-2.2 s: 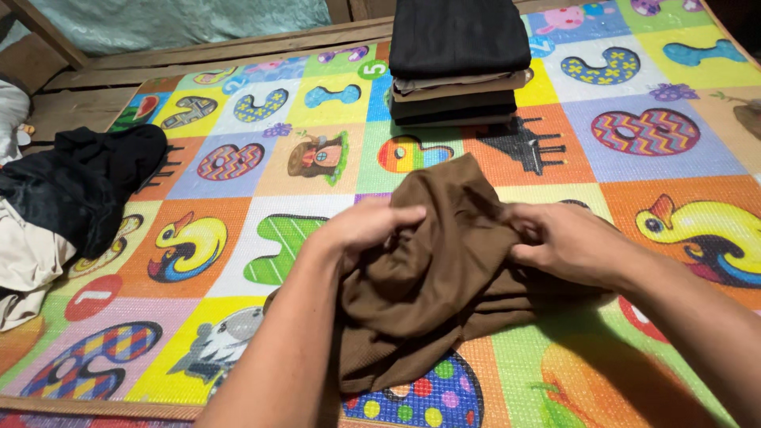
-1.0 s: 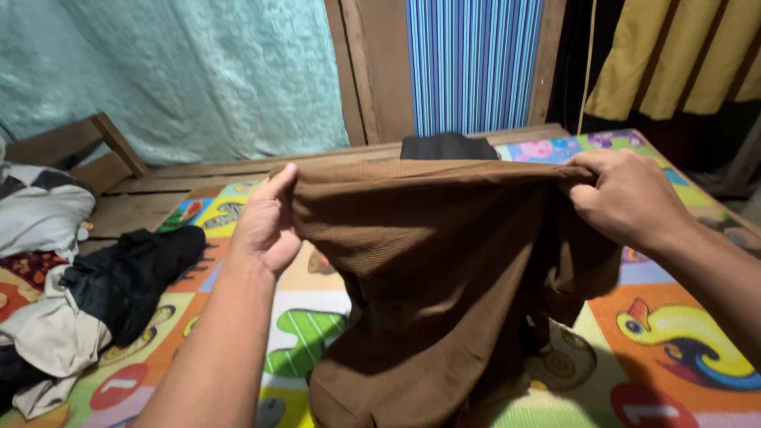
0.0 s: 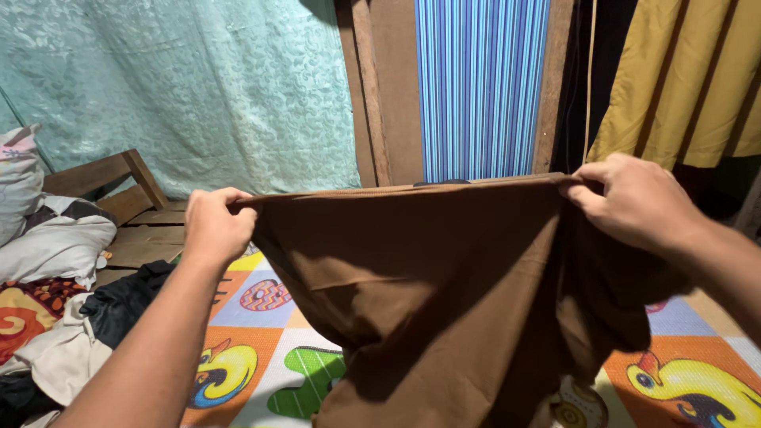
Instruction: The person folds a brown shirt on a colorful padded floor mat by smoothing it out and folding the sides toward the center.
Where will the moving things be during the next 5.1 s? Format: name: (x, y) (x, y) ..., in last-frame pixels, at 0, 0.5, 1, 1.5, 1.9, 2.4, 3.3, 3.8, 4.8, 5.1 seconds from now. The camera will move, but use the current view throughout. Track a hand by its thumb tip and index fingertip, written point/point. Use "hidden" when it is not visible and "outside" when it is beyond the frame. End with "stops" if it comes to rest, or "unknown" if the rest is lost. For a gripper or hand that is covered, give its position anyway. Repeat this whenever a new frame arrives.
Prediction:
brown shirt: (458, 297) (458, 322) (464, 309) (468, 347) (478, 363) outside (480, 424) (480, 385) (460, 327) (465, 317)
left hand: (251, 208)/(248, 196) (226, 200)/(233, 201) (304, 296)/(300, 248) (246, 255)/(266, 245) (277, 272)/(301, 288) (331, 383)/(319, 373) (311, 296)/(301, 303) (370, 328)/(344, 304) (371, 316)/(349, 290) (353, 306)/(342, 292)
right hand: (568, 201)/(577, 189) (573, 280)/(569, 260) (635, 207)/(618, 185) (595, 335)/(576, 295) (646, 280)/(620, 294) (566, 366)/(581, 351) (611, 323)/(609, 318) (536, 339)/(564, 308) (522, 312)/(537, 285) (535, 299)/(544, 276)

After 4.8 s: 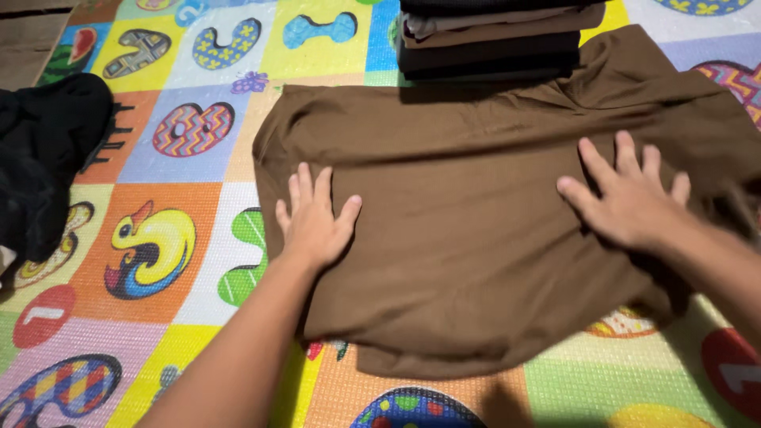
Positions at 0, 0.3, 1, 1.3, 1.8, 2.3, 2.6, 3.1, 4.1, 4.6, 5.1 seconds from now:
brown shirt: (476, 208) (484, 199) (496, 205) (492, 212) (521, 238) (529, 247) (531, 256) (518, 240) (522, 247) stops
left hand: (356, 203)/(323, 169) (330, 194)/(313, 175) (363, 258)/(328, 220) (320, 247)/(311, 236) (383, 296)/(377, 262) (361, 259)/(332, 259) (334, 266)/(351, 238) (354, 300)/(353, 280) (340, 268)/(308, 228) (297, 257)/(317, 270) (296, 283)/(284, 277)
right hand: (562, 185)/(587, 142) (588, 167)/(604, 131) (549, 266)/(593, 246) (646, 253)/(643, 246) (595, 339)/(610, 303) (703, 315)/(731, 305) (601, 289)/(594, 264) (562, 329)/(569, 260) (559, 329)/(569, 260) stops

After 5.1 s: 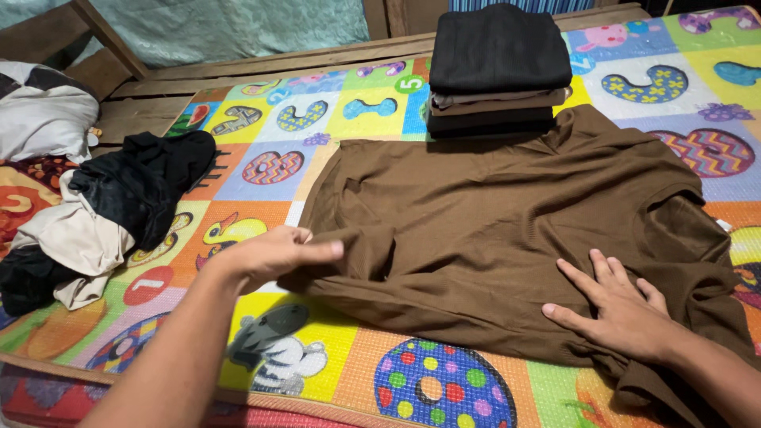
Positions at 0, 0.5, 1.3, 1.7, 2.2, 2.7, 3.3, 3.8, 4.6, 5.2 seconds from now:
brown shirt: (521, 238) (516, 241) (496, 239) (498, 234) (492, 237) (482, 237) (486, 218) (488, 232) (491, 238) (501, 244)
left hand: (332, 254)/(320, 257) (276, 265)/(272, 273) (322, 196)/(314, 196) (334, 179)/(322, 182) (301, 164)/(306, 168) (340, 215)/(311, 192) (313, 240)/(287, 229) (413, 254)/(405, 231) (517, 284)/(495, 248) (518, 274)/(490, 247)
right hand: (552, 316)/(564, 262) (549, 317)/(566, 262) (554, 237)/(582, 212) (553, 240)/(585, 202) (551, 238)/(584, 202) (573, 224)/(605, 189) (584, 251)/(612, 251) (654, 324)/(644, 311) (700, 241)/(711, 259) (721, 200)/(722, 197)

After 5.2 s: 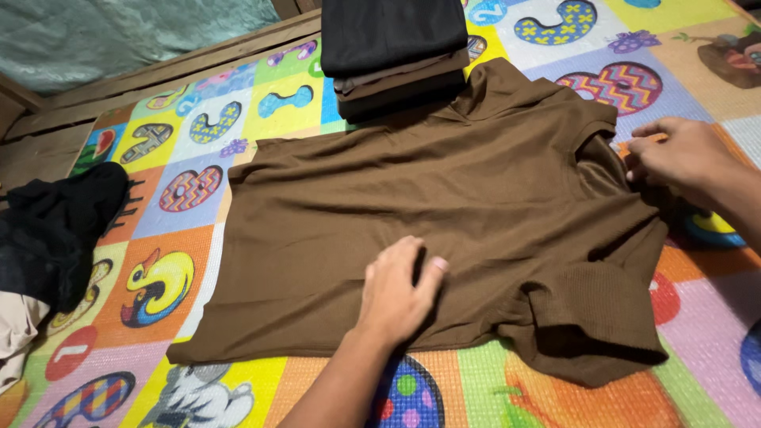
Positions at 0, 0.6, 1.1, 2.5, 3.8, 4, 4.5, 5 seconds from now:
brown shirt: (434, 232) (440, 232) (440, 225) (420, 222) (403, 234) (401, 233) (406, 236) (414, 242)
left hand: (443, 267)/(418, 241) (368, 252)/(338, 233) (365, 246)/(336, 228) (225, 303)/(194, 308) (475, 271)/(482, 281) (489, 276)/(480, 272) (473, 260)/(464, 257) (479, 274)/(474, 266)
right hand: (630, 144)/(633, 140) (605, 109)/(598, 121) (663, 105)/(688, 80) (525, 291)/(550, 302) (552, 154)/(563, 180) (544, 206)/(553, 214) (582, 201)/(599, 215) (600, 236)/(618, 247)

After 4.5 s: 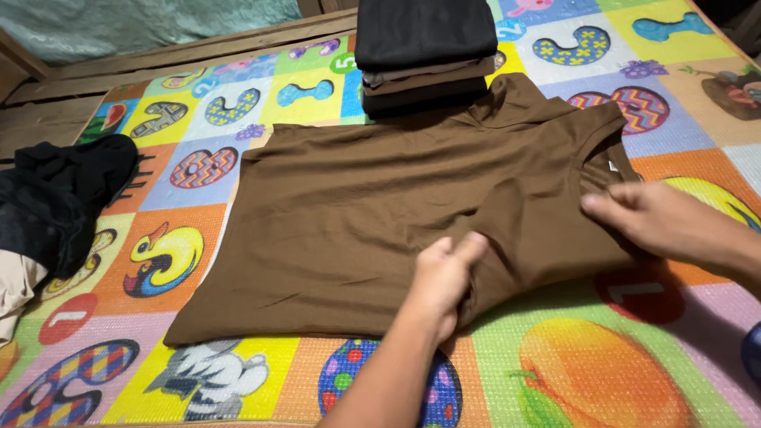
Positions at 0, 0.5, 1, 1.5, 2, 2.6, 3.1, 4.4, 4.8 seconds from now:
brown shirt: (422, 220) (429, 227) (436, 226) (441, 225) (451, 228) (445, 227) (438, 222) (441, 207) (435, 219)
left hand: (488, 246)/(477, 245) (493, 260)/(486, 255) (513, 284)/(476, 270) (411, 259)/(383, 236) (383, 291)/(345, 260) (490, 258)/(454, 254) (465, 259)/(436, 222) (345, 332)/(334, 310) (212, 326)/(209, 321)
right hand: (593, 202)/(606, 219) (606, 238)/(621, 251) (601, 270)/(617, 277) (604, 249)/(627, 244) (586, 195)/(609, 181) (554, 245)/(577, 233) (566, 248)/(579, 234) (557, 280)/(545, 251) (590, 291)/(599, 285)

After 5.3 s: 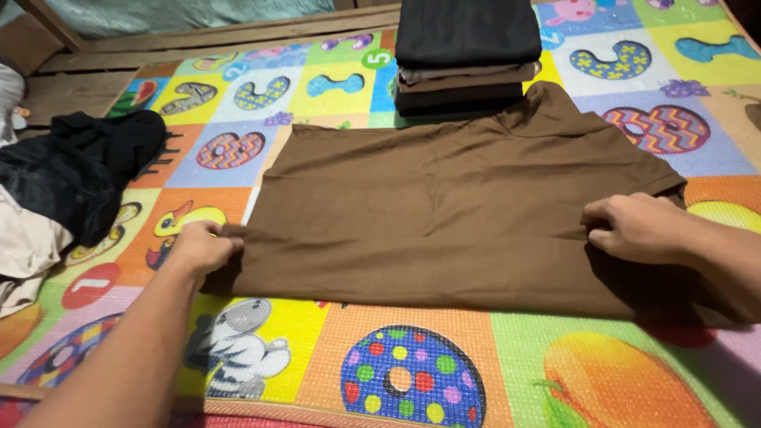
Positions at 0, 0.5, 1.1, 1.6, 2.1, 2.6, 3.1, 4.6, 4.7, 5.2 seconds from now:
brown shirt: (464, 214) (462, 212) (457, 237) (461, 236) (451, 237) (454, 230) (454, 230) (443, 238) (443, 239) (454, 234)
left hand: (244, 252)/(232, 254) (247, 250)/(214, 248) (218, 283)/(202, 284) (298, 256)/(290, 258) (341, 262)/(334, 254) (430, 249)/(426, 239) (519, 300)/(495, 256) (561, 247)/(541, 252) (563, 251)/(539, 248) (370, 240)/(366, 231)
right hand: (596, 241)/(586, 225) (532, 314)/(533, 273) (567, 278)/(566, 260) (612, 252)/(620, 230) (652, 243)/(666, 243) (600, 230)/(605, 215) (591, 259)/(587, 235) (638, 243)/(656, 263) (649, 240)/(666, 244) (559, 271)/(565, 240)

